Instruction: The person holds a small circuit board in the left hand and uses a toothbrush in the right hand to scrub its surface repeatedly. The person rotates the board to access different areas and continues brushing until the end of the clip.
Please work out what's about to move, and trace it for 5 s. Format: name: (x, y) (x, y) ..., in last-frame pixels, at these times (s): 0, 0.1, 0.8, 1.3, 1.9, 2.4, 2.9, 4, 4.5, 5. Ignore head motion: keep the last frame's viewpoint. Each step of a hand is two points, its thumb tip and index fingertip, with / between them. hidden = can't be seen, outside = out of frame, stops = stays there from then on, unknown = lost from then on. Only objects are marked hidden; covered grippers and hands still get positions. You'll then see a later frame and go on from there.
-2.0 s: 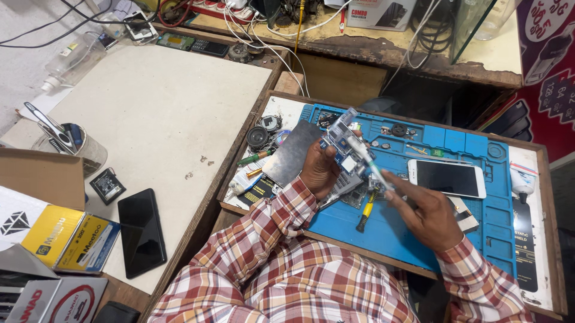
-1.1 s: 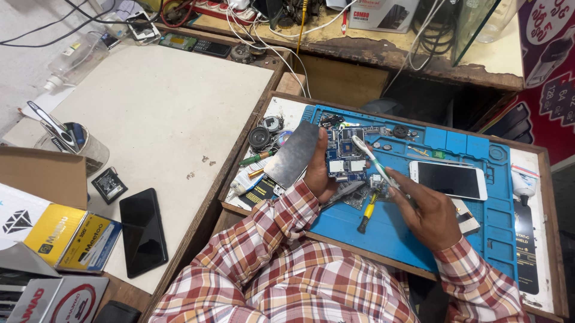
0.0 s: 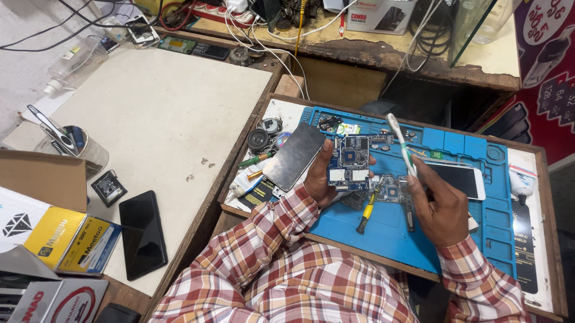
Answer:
blue circuit board: (350, 161) (349, 161) (345, 157) (345, 157) (340, 153) (344, 153) (337, 150) (337, 151) (344, 154) (354, 164)
white and green toothbrush: (406, 154) (409, 153) (394, 163) (383, 168) (377, 173) (372, 175) (360, 192) (363, 184) (363, 182) (370, 176)
left hand: (325, 140)/(364, 145) (323, 139)/(362, 142) (317, 132)/(359, 138) (318, 132)/(361, 138) (317, 144)/(342, 118) (358, 185)/(342, 114) (314, 151)/(333, 115) (310, 143)/(337, 118) (316, 145)/(343, 122) (339, 156)/(355, 124)
right hand: (410, 180)/(415, 155) (412, 180)/(417, 154) (399, 186)/(400, 162) (394, 192)/(392, 170) (388, 197)/(384, 176) (388, 203)/(386, 185) (378, 213)/(367, 191) (376, 209)/(368, 185) (377, 208)/(369, 184) (383, 201)/(378, 178)

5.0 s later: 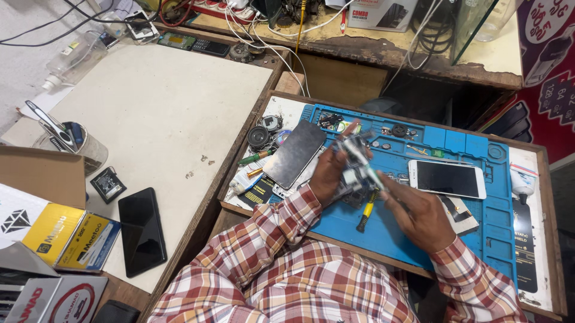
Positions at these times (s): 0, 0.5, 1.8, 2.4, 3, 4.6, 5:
blue circuit board: (355, 161) (354, 161) (341, 146) (374, 180) (380, 185) (383, 178) (388, 177)
white and green toothbrush: (371, 173) (366, 173) (363, 180) (453, 146) (419, 161) (426, 163) (431, 165)
left hand: (340, 153)/(356, 121) (342, 153)/(361, 123) (312, 133)/(337, 112) (367, 159)/(380, 167) (376, 170)/(370, 181) unknown
right hand: (384, 199)/(379, 175) (382, 201)/(376, 176) (377, 203)/(370, 179) (432, 173)/(429, 161) (426, 181)/(413, 191) (429, 183)/(411, 192) (437, 180)/(416, 188)

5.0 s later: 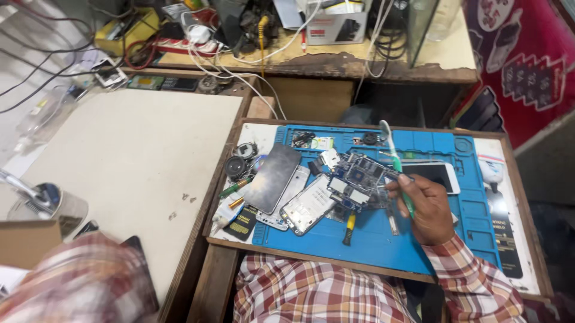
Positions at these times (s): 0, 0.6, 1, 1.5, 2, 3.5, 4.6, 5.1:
blue circuit board: (358, 180) (352, 180) (346, 188) (318, 155) (319, 161) (307, 158) (301, 154) (316, 165)
white and green toothbrush: (397, 163) (388, 156) (381, 161) (356, 172) (350, 172) (348, 174) (340, 184) (349, 175)
left hand: (13, 256)/outside (327, 139)/(356, 143) (319, 148)/(366, 157) (280, 137)/(327, 134) (282, 140)/(328, 127) (274, 144)/(299, 123) (265, 140)/(298, 121) (282, 144)/(324, 130)
right hand: (404, 177)/(387, 188) (403, 171)/(387, 183) (387, 175)/(378, 186) (367, 191)/(359, 170) (361, 194)/(354, 170) (358, 196)/(349, 172) (354, 202)/(347, 180) (363, 193)/(355, 175)

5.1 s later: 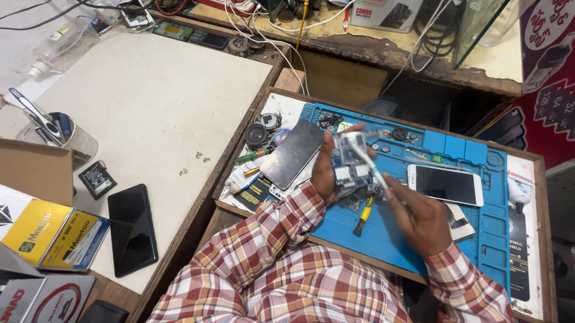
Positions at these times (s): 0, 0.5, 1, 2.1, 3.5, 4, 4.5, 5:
blue circuit board: (350, 160) (342, 149) (336, 146) (336, 147) (355, 146) (347, 151) (355, 159) (363, 167)
white and green toothbrush: (378, 176) (369, 183) (372, 182) (378, 180) hidden (397, 175) (387, 170) (382, 170)
left hand: (323, 132)/(364, 126) (311, 125)/(352, 117) (307, 127)/(338, 115) (303, 127)/(335, 114) (327, 128)/(351, 112) (311, 130)/(351, 118) (325, 129)/(365, 127) (338, 142)/(374, 134)
right hand: (389, 197)/(385, 177) (380, 205)/(375, 181) (382, 203)/(378, 181) (385, 200)/(383, 179) (396, 241)/(386, 216) (406, 195)/(406, 175) (395, 190)/(393, 170) (386, 191)/(385, 167)

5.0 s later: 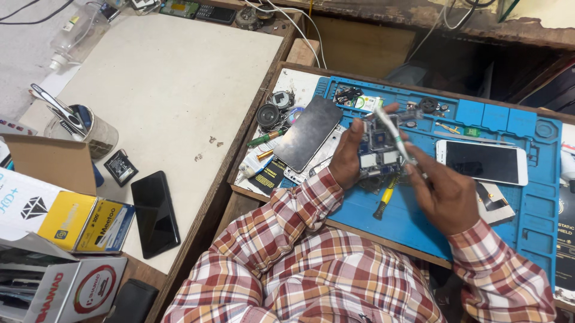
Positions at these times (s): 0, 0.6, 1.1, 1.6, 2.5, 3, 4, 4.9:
blue circuit board: (379, 146) (357, 126) (354, 123) (347, 120) (349, 121) (353, 123) (373, 138) (364, 133)
white and green toothbrush: (402, 147) (381, 160) (392, 151) (378, 164) (388, 151) (378, 171) (403, 144) (408, 154)
left hand: (351, 121)/(392, 109) (320, 110)/(355, 85) (319, 108)/(350, 85) (307, 104)/(342, 85) (359, 128)/(334, 85) (357, 128)/(339, 84) (354, 104)/(388, 97) (349, 103)/(382, 100)
right hand: (406, 170)/(405, 144) (394, 183)/(388, 157) (399, 175)/(395, 151) (391, 181)/(386, 155) (394, 174)/(389, 149) (387, 183)/(381, 159) (408, 166)/(411, 139) (424, 176)/(415, 150)

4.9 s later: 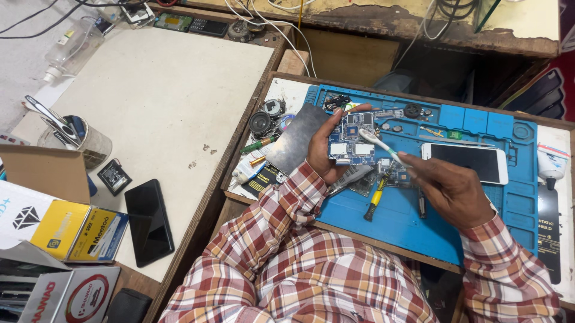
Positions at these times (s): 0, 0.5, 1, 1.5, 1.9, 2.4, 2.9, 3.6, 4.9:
white and green toothbrush: (397, 157) (402, 153) (405, 152) (406, 156) (408, 156) (411, 145) (414, 152) (415, 150) (406, 159)
right hand: (413, 178)/(403, 153) (421, 177)/(410, 150) (424, 172)/(415, 147) (425, 177)/(414, 154) (425, 177)/(417, 154) (425, 168)/(418, 146) (431, 172)/(423, 150) (430, 171)/(423, 150) (421, 176)/(414, 156)

